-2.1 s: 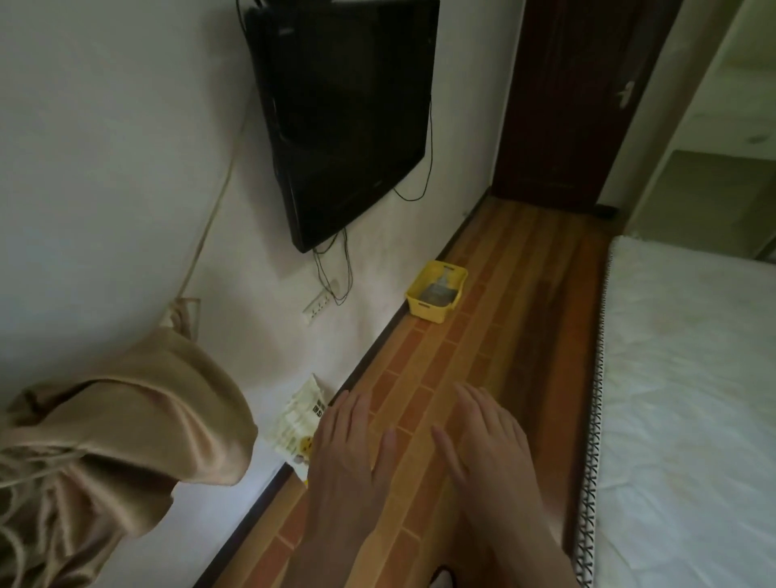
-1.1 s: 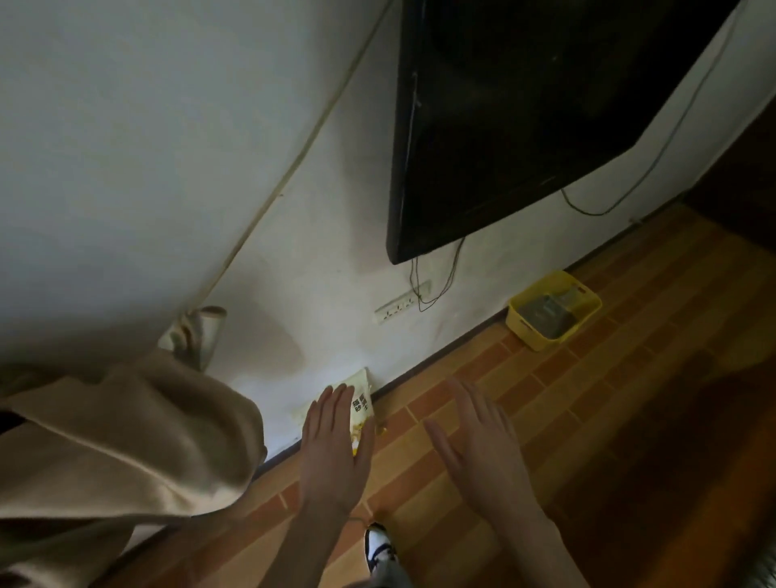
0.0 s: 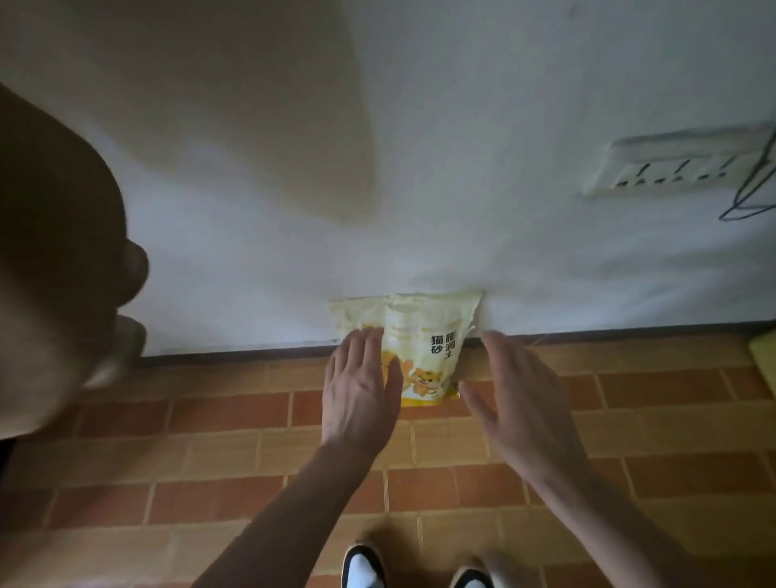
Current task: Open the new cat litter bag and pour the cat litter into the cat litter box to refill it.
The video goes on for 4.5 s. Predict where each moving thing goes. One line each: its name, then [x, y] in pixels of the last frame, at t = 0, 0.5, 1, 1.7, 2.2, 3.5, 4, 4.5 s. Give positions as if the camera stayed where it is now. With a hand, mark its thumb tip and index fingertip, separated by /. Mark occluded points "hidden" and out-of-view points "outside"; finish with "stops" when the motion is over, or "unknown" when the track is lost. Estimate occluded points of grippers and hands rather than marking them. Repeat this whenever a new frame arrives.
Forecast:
pale yellow cat litter bag: [412, 348] [407, 344] [402, 364] [489, 425] hidden hidden hidden outside
left hand: [393, 359]/[380, 333] [372, 331]/[367, 289] [353, 344]/[361, 337] [447, 384]/[446, 384] unknown
right hand: [460, 381]/[483, 334] [435, 333]/[439, 298] [440, 344]/[448, 339] [593, 453]/[603, 453] unknown

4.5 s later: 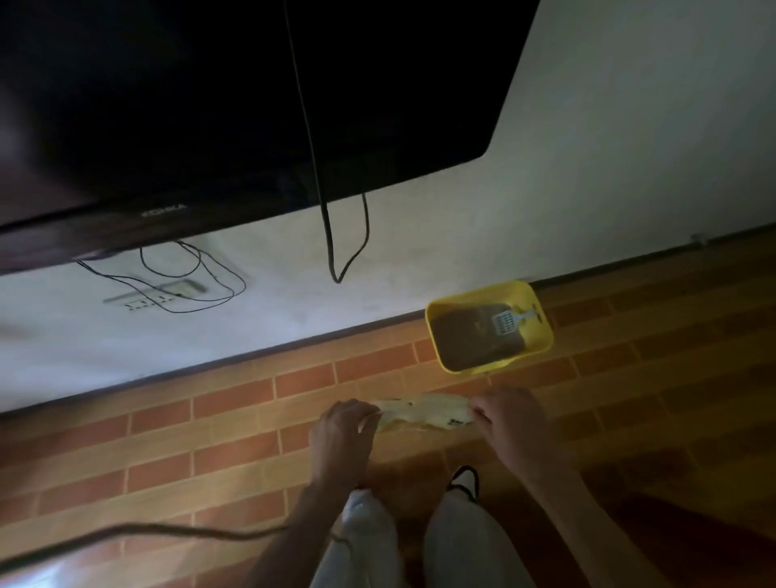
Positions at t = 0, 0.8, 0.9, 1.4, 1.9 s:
pale yellow cat litter bag: [422, 413] [400, 401] [398, 401] [383, 404] [389, 399]
left hand: [378, 419]/[379, 417] [379, 422]/[379, 422] [375, 415]/[375, 416] [354, 429]/[353, 418] [366, 421]/[363, 407]
right hand: [471, 420]/[473, 419] [434, 394]/[430, 393] [426, 389]/[425, 386] [411, 392]/[410, 387] [371, 407]/[375, 434]

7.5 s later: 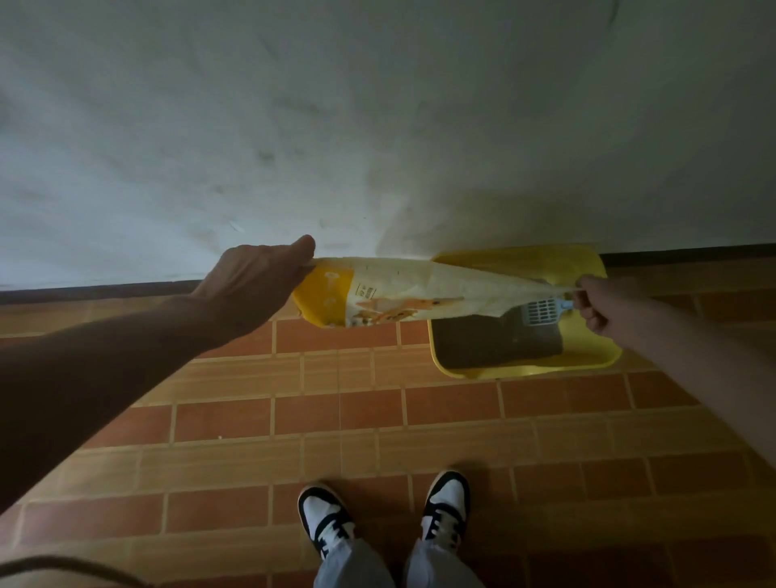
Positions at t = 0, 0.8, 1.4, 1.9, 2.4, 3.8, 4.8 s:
pale yellow cat litter bag: [412, 292] [410, 283] [439, 271] [441, 270] [438, 270] [438, 269] [436, 259]
left hand: [308, 259]/[295, 262] [306, 253]/[296, 258] [345, 240]/[335, 245] [340, 236]/[328, 244] [335, 238]/[325, 252] stops
right hand: [576, 288]/[573, 301] [574, 273]/[574, 285] [615, 258]/[606, 281] [602, 267]/[602, 278] [604, 246]/[598, 261] [603, 247]/[593, 267] [605, 230]/[597, 249]

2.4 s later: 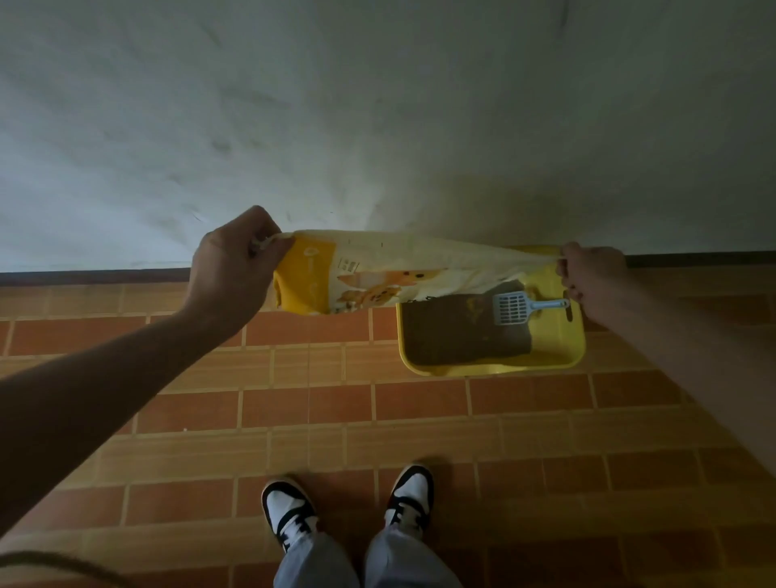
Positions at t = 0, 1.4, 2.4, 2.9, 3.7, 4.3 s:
pale yellow cat litter bag: [398, 269] [397, 269] [396, 259] [413, 288] [415, 304] [421, 297]
left hand: [288, 234]/[278, 248] [283, 231]/[271, 246] [285, 234]/[272, 250] [304, 259]/[293, 271] [307, 274]/[292, 287] [309, 267]/[296, 282]
right hand: [564, 251]/[557, 265] [563, 252]/[552, 271] [565, 235]/[556, 254] [579, 274]/[572, 291] [588, 295]/[577, 315] [589, 273]/[587, 287]

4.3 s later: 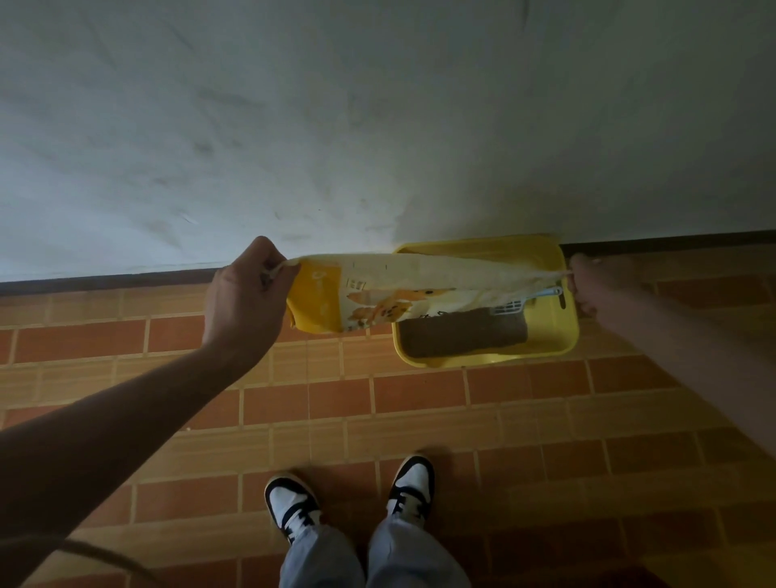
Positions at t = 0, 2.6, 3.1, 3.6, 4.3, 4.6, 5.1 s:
pale yellow cat litter bag: [406, 289] [447, 295] [450, 246] [425, 274] [370, 266] [362, 271] [348, 291]
left hand: [293, 262]/[280, 278] [338, 264]/[322, 277] [340, 224]/[327, 239] [319, 241]/[308, 254] [252, 251]/[237, 267] [247, 255]/[232, 269] [223, 289]/[206, 303]

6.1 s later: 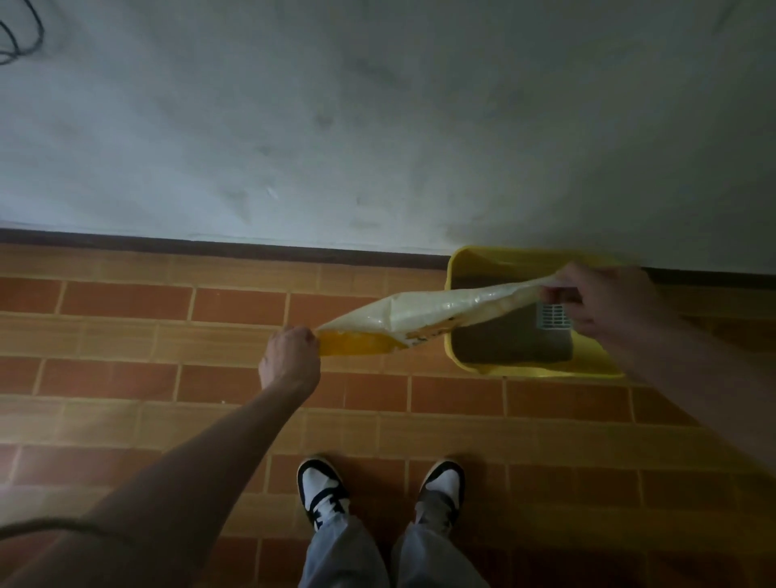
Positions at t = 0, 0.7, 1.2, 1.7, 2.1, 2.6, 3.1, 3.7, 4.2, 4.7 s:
pale yellow cat litter bag: [418, 316] [412, 341] [368, 440] outside hidden hidden hidden hidden hidden outside
left hand: [309, 334]/[312, 343] [442, 335]/[443, 320] [339, 438]/[343, 442] unknown
right hand: [561, 277]/[549, 298] [449, 316]/[450, 349] [453, 404]/[459, 370] [376, 454]/[351, 417] unknown

